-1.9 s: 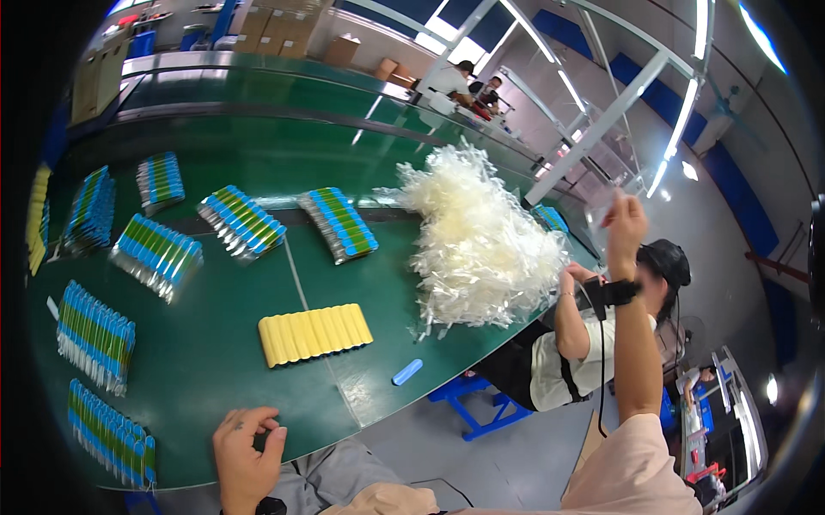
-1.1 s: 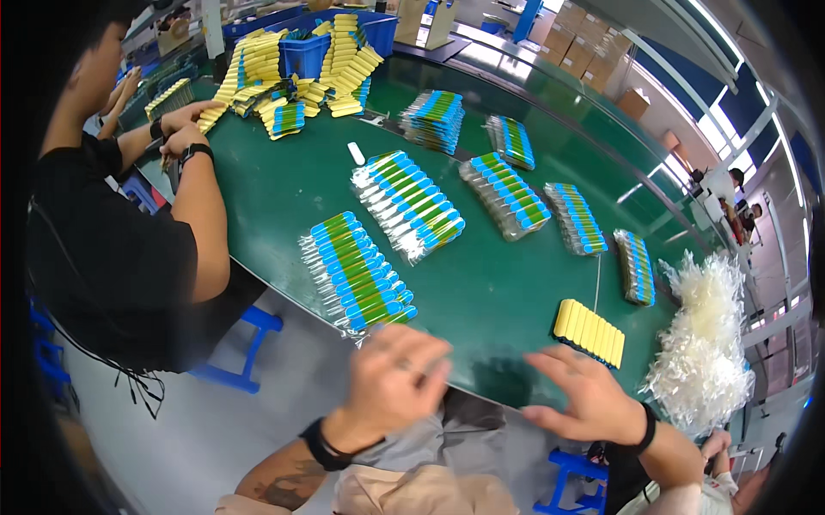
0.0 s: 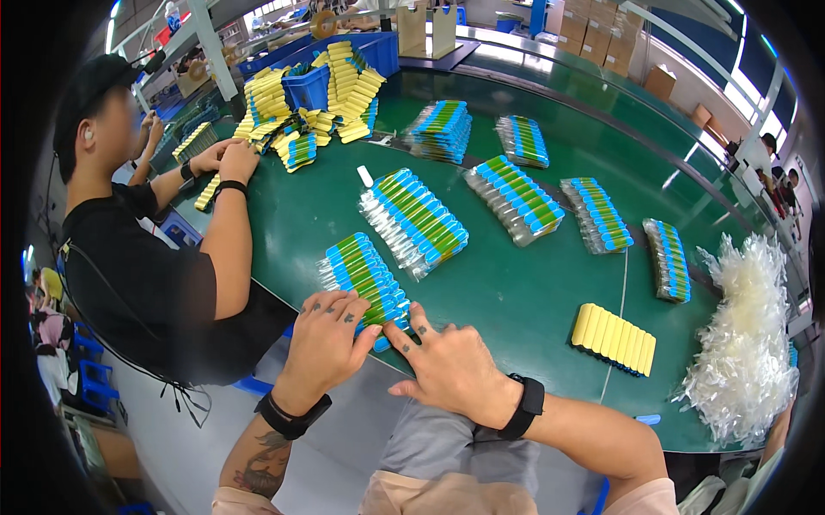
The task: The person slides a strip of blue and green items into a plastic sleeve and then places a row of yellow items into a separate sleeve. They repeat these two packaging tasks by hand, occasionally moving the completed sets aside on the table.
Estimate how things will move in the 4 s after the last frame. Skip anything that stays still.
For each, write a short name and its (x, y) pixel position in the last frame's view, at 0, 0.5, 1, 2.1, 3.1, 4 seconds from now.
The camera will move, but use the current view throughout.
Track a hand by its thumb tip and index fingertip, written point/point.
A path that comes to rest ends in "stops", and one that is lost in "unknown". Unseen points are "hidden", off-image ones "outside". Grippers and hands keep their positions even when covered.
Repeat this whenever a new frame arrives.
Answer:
strip of blue-green sticks with yellow backs: (367, 282) (365, 281) (332, 269) (481, 442) (586, 457) (587, 431)
clear plastic sleeve: (355, 283) (352, 284) (327, 273) (477, 442) (591, 441) (591, 418)
left hand: (371, 328)/(364, 305) (360, 324)/(359, 319) (323, 279)/(319, 277) outside/(482, 501) (522, 451)/(542, 446) (534, 449)/(551, 417)
right hand: (402, 388)/(393, 323) (401, 384)/(394, 321) (405, 385)/(397, 328) (482, 488)/(487, 481) (629, 466)/(624, 458) (643, 425)/(651, 414)

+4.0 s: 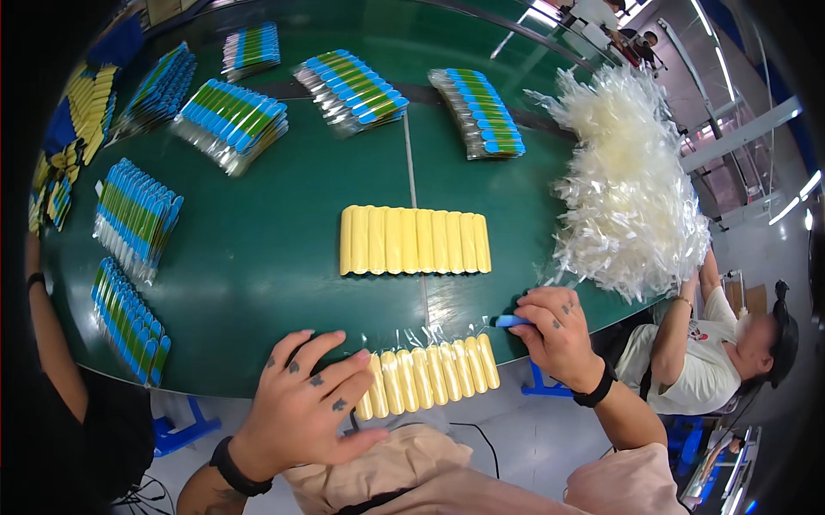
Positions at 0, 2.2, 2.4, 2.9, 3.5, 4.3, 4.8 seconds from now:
strip of blue-green sticks with yellow backs: (427, 377) (375, 329) (370, 331) (377, 345) (376, 342) (391, 331) (393, 342)
clear plastic sleeve: (423, 359) (383, 369) (380, 373) (382, 377) (391, 374) (397, 367) (395, 375)
left hand: (371, 419)/(368, 375) (356, 327)/(353, 329) (352, 326)/(349, 328) (359, 340)/(358, 344) (372, 348)/(363, 348) (376, 351)/(373, 341) (369, 349)/(370, 341)
right hand: (517, 325)/(522, 311) (367, 346)/(377, 324) (366, 342)/(380, 327) (371, 358)/(389, 338) (377, 358)/(384, 334) (403, 344)/(402, 323) (401, 362)/(406, 334)

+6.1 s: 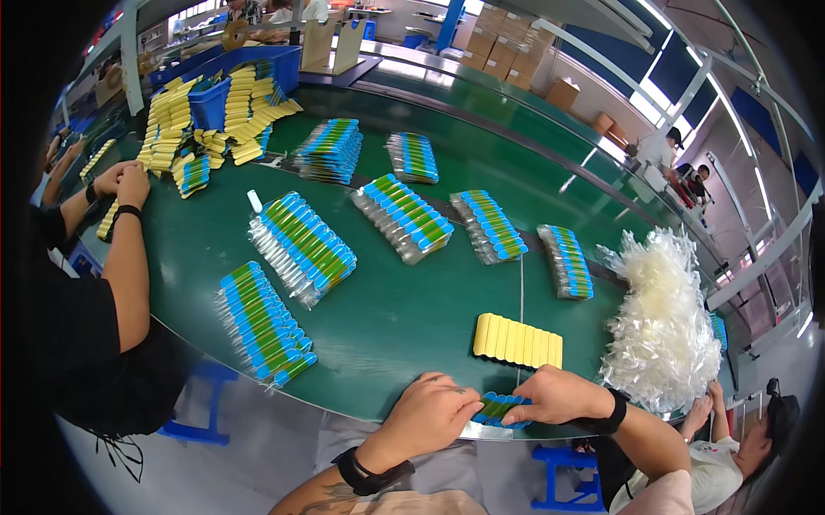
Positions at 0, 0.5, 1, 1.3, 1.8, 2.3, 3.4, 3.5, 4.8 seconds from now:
strip of blue-green sticks with yellow backs: (496, 411) (502, 410) (503, 411) (506, 404) (507, 408) (505, 411) (507, 402) (507, 411) (527, 366)
left hand: (477, 407)/(475, 406) (477, 406)/(471, 405) (477, 403)/(469, 407) (476, 403)/(472, 402) (477, 404)/(472, 405) (473, 402)/(482, 387) (476, 419)/(485, 402) (474, 422)/(484, 408) (485, 355)/(489, 335)
right hand: (504, 425)/(525, 409) (510, 423)/(531, 408) (518, 421)/(544, 407) (523, 408)/(545, 402) (523, 415)/(545, 409) (518, 404)/(536, 401) (556, 420)/(551, 410) (558, 428)/(552, 421) (558, 359)/(557, 350)

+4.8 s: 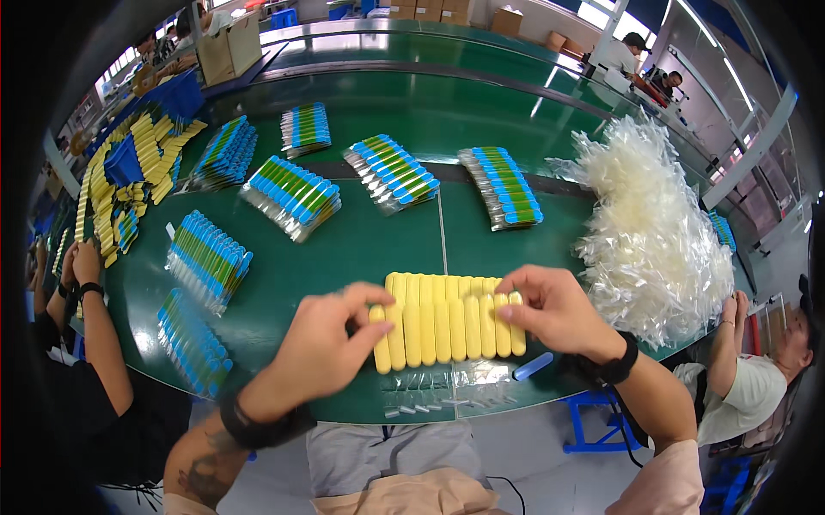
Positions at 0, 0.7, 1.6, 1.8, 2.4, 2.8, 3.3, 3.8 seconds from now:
strip of blue-green sticks with yellow backs: (449, 330) (444, 298) stops
clear plastic sleeve: (451, 391) (451, 391) (451, 391) (407, 380) (415, 384) (465, 374) (755, 214) (720, 232)
left hand: (386, 328)/(386, 302) (406, 333)/(392, 260) (392, 395)/(389, 327) (382, 370)/(384, 356) (382, 378)/(383, 361) (390, 390)/(388, 371) (390, 397)/(389, 374) (387, 389)/(386, 369)
right hand: (497, 312)/(498, 299) (492, 337)/(485, 272) (457, 401)/(441, 340) (423, 424)/(403, 381) (427, 395)/(431, 388) (495, 361)/(484, 361) (764, 214)/(761, 212) (621, 308)/(638, 281)

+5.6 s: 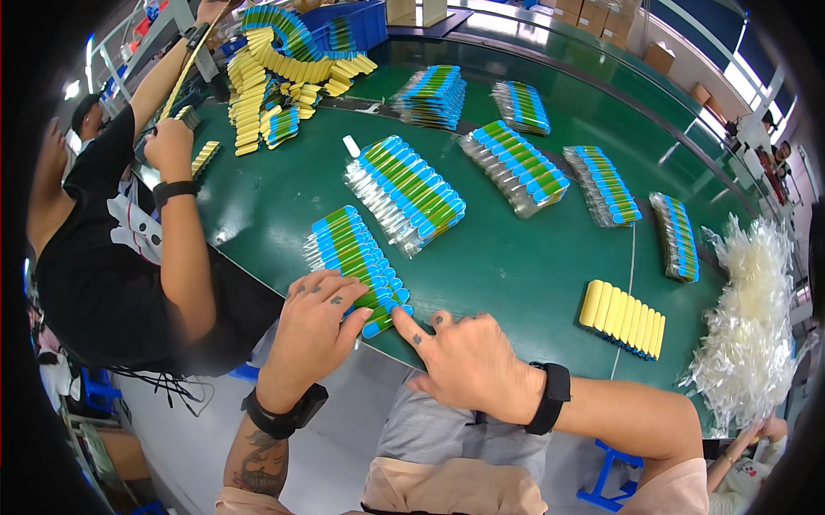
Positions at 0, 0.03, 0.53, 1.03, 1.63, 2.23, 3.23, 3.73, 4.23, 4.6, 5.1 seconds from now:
strip of blue-green sticks with yellow backs: (358, 267) (358, 267) (296, 242) (245, 319) (564, 421) (606, 454) (590, 423) (598, 419) (594, 428) (597, 421) (607, 392)
small blue cutter: (656, 401) (656, 401) (656, 401) (656, 401) (656, 401) (656, 401) (652, 401) (629, 408) (631, 409) (633, 410) hidden
clear plastic sleeve: (344, 268) (343, 268) (294, 247) (245, 323) (550, 412) (601, 454) (596, 409) (604, 403) (597, 424) (604, 404) (603, 398)
left hand: (364, 319)/(361, 291) (364, 319)/(361, 292) (267, 258)/(275, 247) (261, 407)/(239, 364) (540, 491)/(555, 460) (541, 467)/(556, 455) (527, 443)/(541, 433) (545, 383)/(556, 374) (540, 361)/(549, 356) (544, 375)/(552, 364) (573, 392)/(578, 371)
right hand: (419, 383)/(403, 307) (418, 382)/(402, 305) (410, 381)/(388, 298) (417, 427)/(408, 352) (561, 482)/(576, 462) (640, 466)/(642, 449) (651, 421)/(659, 405) (631, 414)/(643, 411) (560, 392)/(554, 382) (636, 416)/(642, 413) (614, 415)/(620, 380)

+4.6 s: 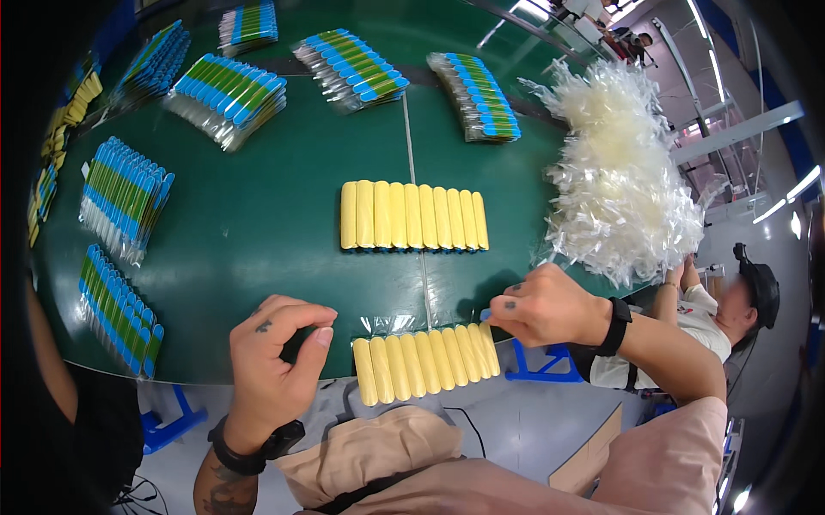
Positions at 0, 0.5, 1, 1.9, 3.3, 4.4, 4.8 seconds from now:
strip of blue-green sticks with yellow backs: (427, 363) (421, 321) (385, 321) (400, 324) (423, 329) (440, 458) (417, 214)
small blue cutter: (487, 314) hidden hidden hidden hidden (515, 284) (515, 284)
clear plastic sleeve: (420, 342) (415, 329) (390, 348) (398, 352) (421, 356) (418, 332) (418, 332)
left hand: (324, 332)/(325, 316) (379, 335)/(373, 306) (363, 321)/(356, 321) (364, 328)/(356, 331) (357, 326)/(366, 312) (371, 478)/(381, 475) (350, 200)/(341, 178)
right hand: (495, 321)/(502, 315) (443, 352)/(434, 299) (382, 331)/(390, 314) (411, 341)/(440, 314) (428, 324)/(459, 299) (502, 436)/(505, 432) (467, 202)/(473, 181)

